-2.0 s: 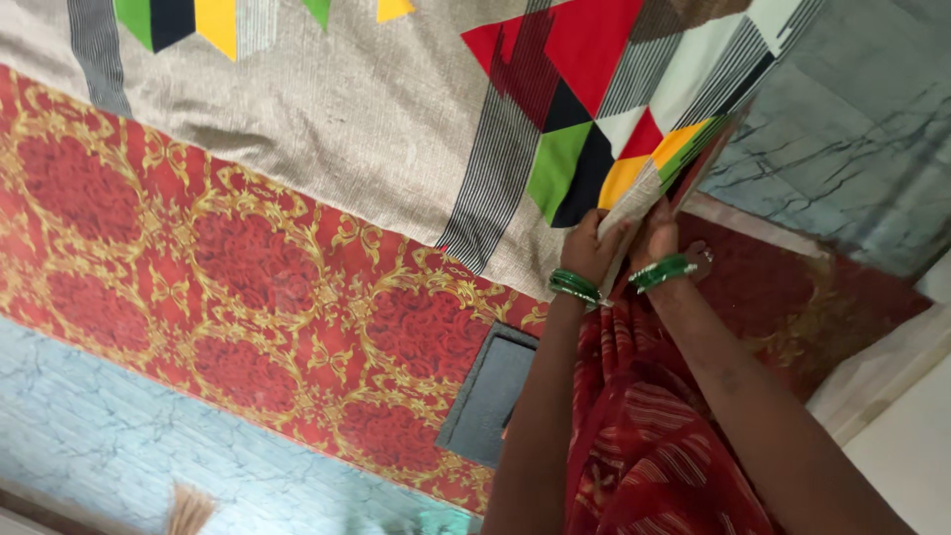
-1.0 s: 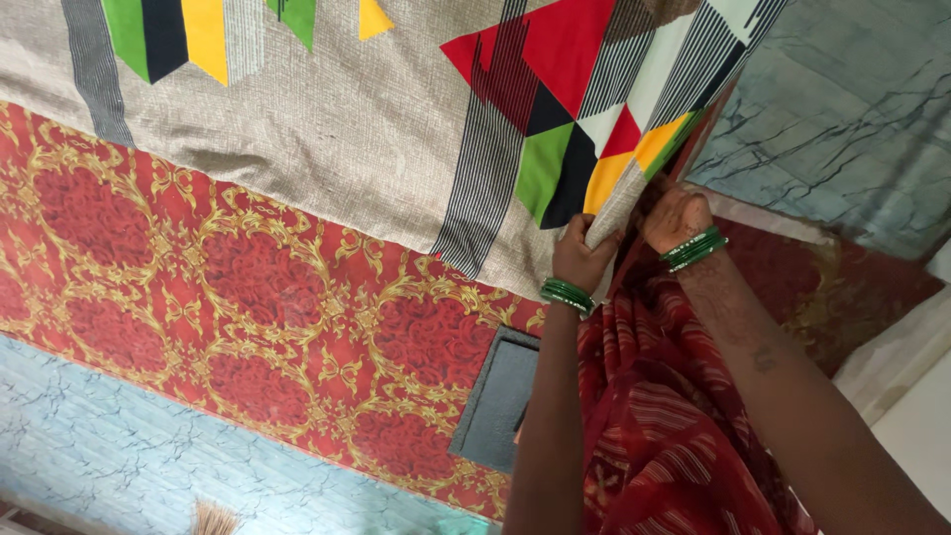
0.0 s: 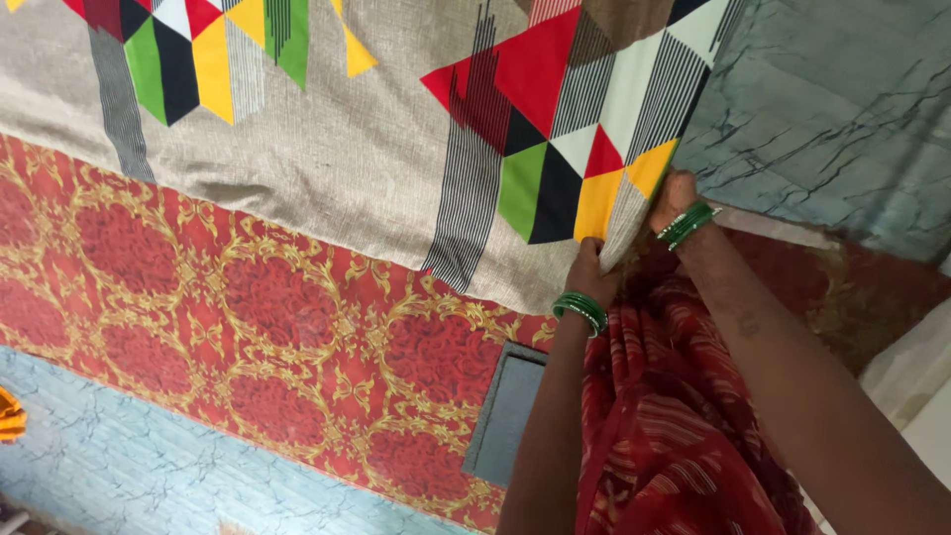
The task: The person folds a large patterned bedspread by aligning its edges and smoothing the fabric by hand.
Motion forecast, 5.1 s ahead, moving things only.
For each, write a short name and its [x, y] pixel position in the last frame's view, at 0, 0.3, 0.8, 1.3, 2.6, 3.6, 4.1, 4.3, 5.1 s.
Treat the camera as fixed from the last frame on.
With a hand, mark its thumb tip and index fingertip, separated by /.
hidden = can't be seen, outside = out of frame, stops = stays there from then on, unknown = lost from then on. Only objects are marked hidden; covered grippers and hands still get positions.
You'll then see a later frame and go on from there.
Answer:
geometric patterned bedspread: [407, 131] [408, 134] [418, 130] [424, 129] [427, 54] [429, 55] [440, 46] [445, 40] [446, 39]
left hand: [624, 267]/[602, 246] [615, 270]/[598, 242] [632, 221]/[608, 198] [662, 201]/[623, 162] [602, 182]/[605, 162] [595, 191]/[606, 176] [625, 182]/[617, 165] [683, 158]/[642, 134] [628, 123]/[617, 109]
right hand: [669, 158]/[643, 148] [696, 179]/[663, 163] [669, 185]/[643, 161] [691, 223]/[666, 165] [678, 211]/[668, 142] [681, 216]/[664, 152] [730, 184]/[677, 152] [736, 164]/[685, 135] [701, 140]/[670, 100]

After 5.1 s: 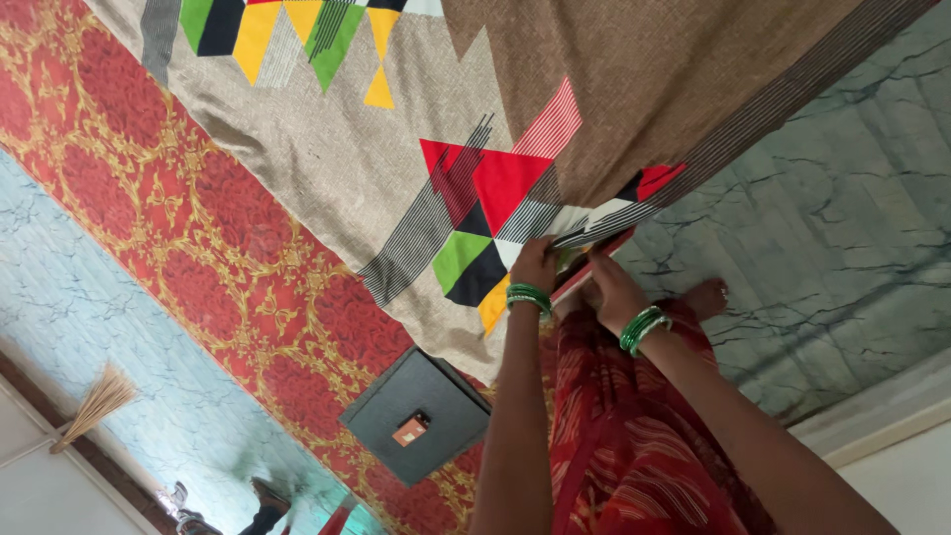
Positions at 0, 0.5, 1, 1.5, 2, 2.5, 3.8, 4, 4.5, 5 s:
left hand: [555, 252]/[553, 237] [552, 266]/[555, 248] [551, 260]/[551, 243] [547, 261]/[549, 242] [564, 288]/[566, 252] [564, 294]/[573, 262] [661, 231]/[646, 200] [665, 224]/[664, 208] [668, 218]/[664, 202] [617, 213]/[564, 199]
right hand: [598, 293]/[594, 251] [610, 240]/[593, 229] [610, 241]/[594, 230] [604, 267]/[609, 268] [611, 244]/[586, 240] [675, 232]/[652, 221] [715, 229]/[689, 206] [715, 230]/[691, 207] [698, 234]/[690, 226] [696, 228]/[691, 228]

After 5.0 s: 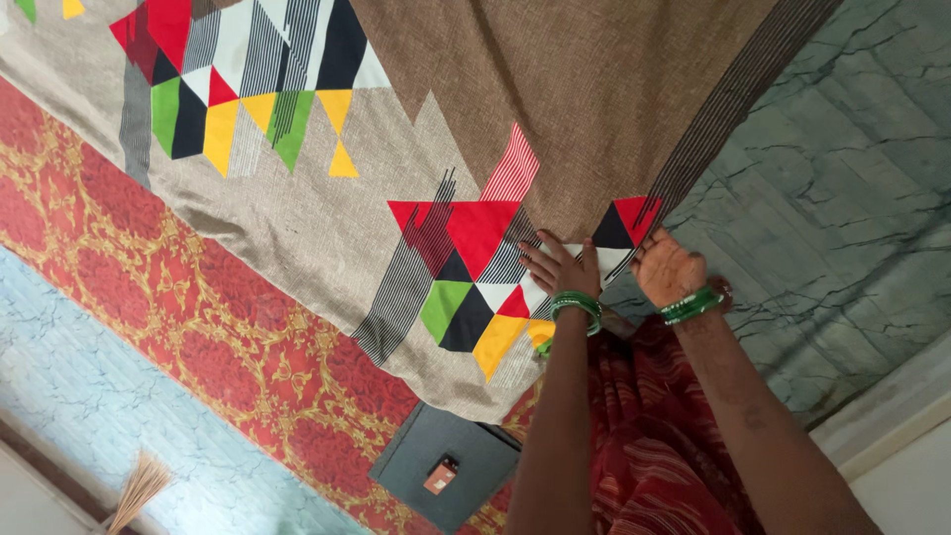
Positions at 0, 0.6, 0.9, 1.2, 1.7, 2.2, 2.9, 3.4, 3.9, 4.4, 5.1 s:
geometric patterned bedspread: [419, 163] [421, 164] [423, 163] [425, 163] [436, 172] [441, 171] [448, 175] [461, 167] [470, 162] stops
left hand: [589, 239]/[537, 232] [594, 235]/[534, 231] [591, 232]/[529, 233] [591, 230]/[529, 232] [592, 227]/[532, 229] [592, 229]/[535, 230] [592, 232]/[534, 233] [616, 206]/[568, 203] [664, 145]/[657, 147] [695, 144]/[686, 140] [758, 104]/[759, 92]
right hand: [670, 241]/[666, 242] [716, 199]/[694, 178] [704, 182]/[698, 177] [700, 187]/[697, 178] [706, 176]/[702, 175] [707, 174]/[712, 176] [712, 180]/[709, 176] [719, 157]/[719, 165] [762, 148]/[737, 153] [756, 152]/[735, 157] [768, 152]/[747, 155]

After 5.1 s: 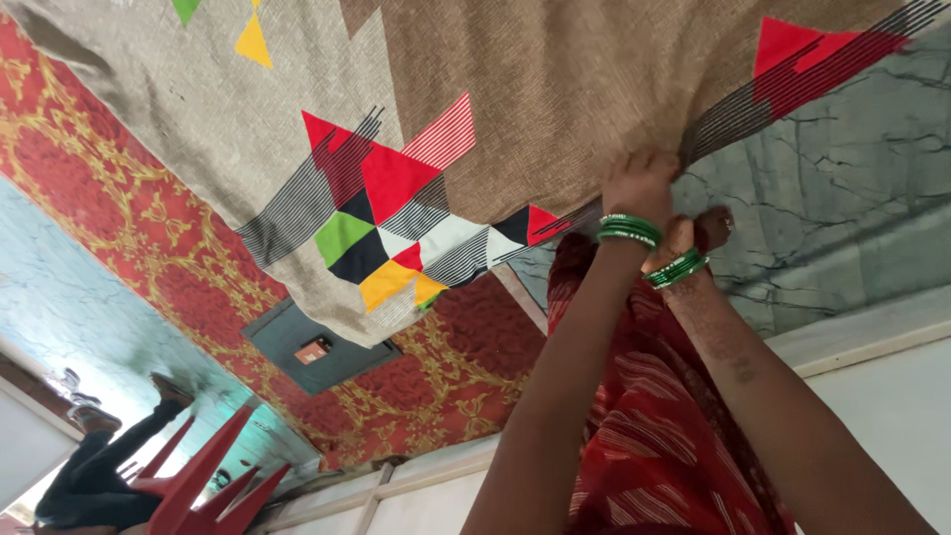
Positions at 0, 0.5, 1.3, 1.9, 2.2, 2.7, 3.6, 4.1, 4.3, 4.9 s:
geometric patterned bedspread: [409, 107] [410, 108] [417, 108] [422, 109] [420, 109] [415, 117] [417, 118] [422, 107] [424, 107] [452, 98]
left hand: [668, 177]/[674, 166] [688, 162]/[693, 145] [738, 132]/[738, 105] [675, 161]/[675, 138] [606, 215]/[592, 188] [584, 210]/[584, 193] [580, 217]/[588, 192] [629, 199]/[616, 166] [677, 181]/[667, 117] [666, 182]/[673, 110]
right hand: [667, 201]/[651, 197] [700, 191]/[680, 181] [718, 191]/[695, 183] [712, 193]/[701, 197] [690, 202]/[682, 204] [671, 189]/[664, 192] [751, 147]/[731, 146] [779, 138]/[759, 123] [822, 131]/[806, 105] [809, 119]/[871, 21]

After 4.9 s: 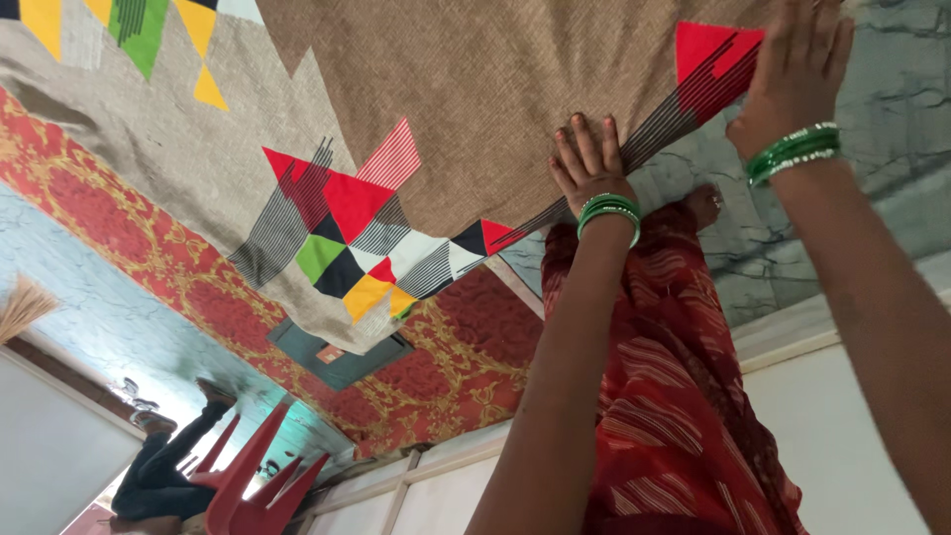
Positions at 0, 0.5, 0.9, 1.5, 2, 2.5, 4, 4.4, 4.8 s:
geometric patterned bedspread: [386, 126] [399, 85] [400, 62] [397, 69] [398, 65] [404, 63] [422, 27] [421, 18] [422, 5]
left hand: [606, 184]/[604, 113] [607, 179]/[602, 116] [609, 179]/[602, 115] [642, 169]/[602, 116] [622, 184]/[608, 116] [621, 189]/[607, 119] [637, 181]/[599, 127] [645, 174]/[595, 123] [715, 132]/[656, 79]
right hand: [743, 109]/[784, 8] [737, 106]/[733, 19] [752, 95]/[728, 20] [750, 55]/[749, 34] [777, 25]/[787, 30] outside/[799, 10] outside outside outside

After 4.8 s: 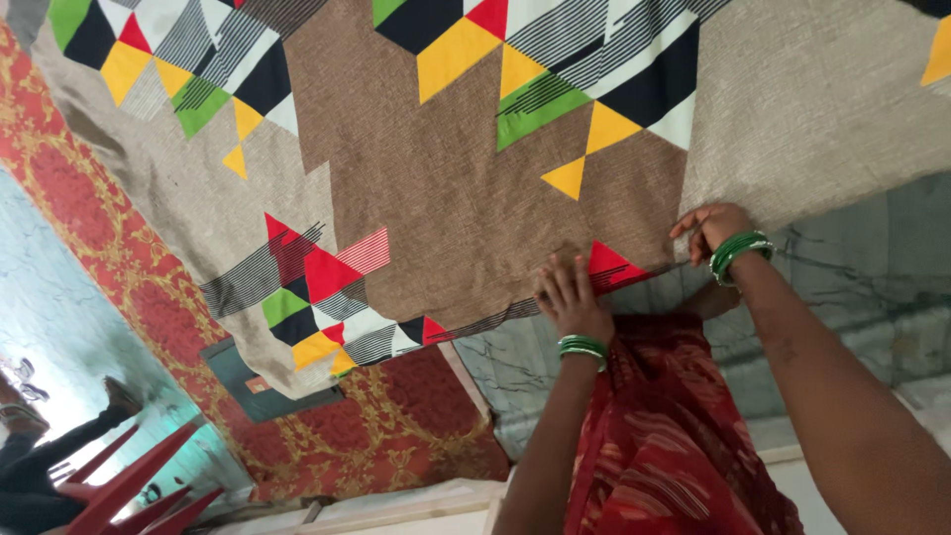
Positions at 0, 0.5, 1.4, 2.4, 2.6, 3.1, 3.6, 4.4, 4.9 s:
geometric patterned bedspread: [419, 160] [432, 156] [443, 155] [445, 148] [448, 152] [455, 154] [458, 153] [468, 127] [465, 128]
left hand: [603, 302]/[569, 257] [663, 305]/[617, 260] [672, 284]/[633, 222] [676, 278]/[633, 225] stops
right hand: [701, 217]/[681, 229] [690, 230]/[667, 231] [754, 193]/[750, 194] [800, 184]/[787, 199] [821, 187]/[798, 208] [843, 166]/[814, 163] [889, 167]/[875, 186] [874, 157]/[855, 174] [880, 161]/[858, 177]

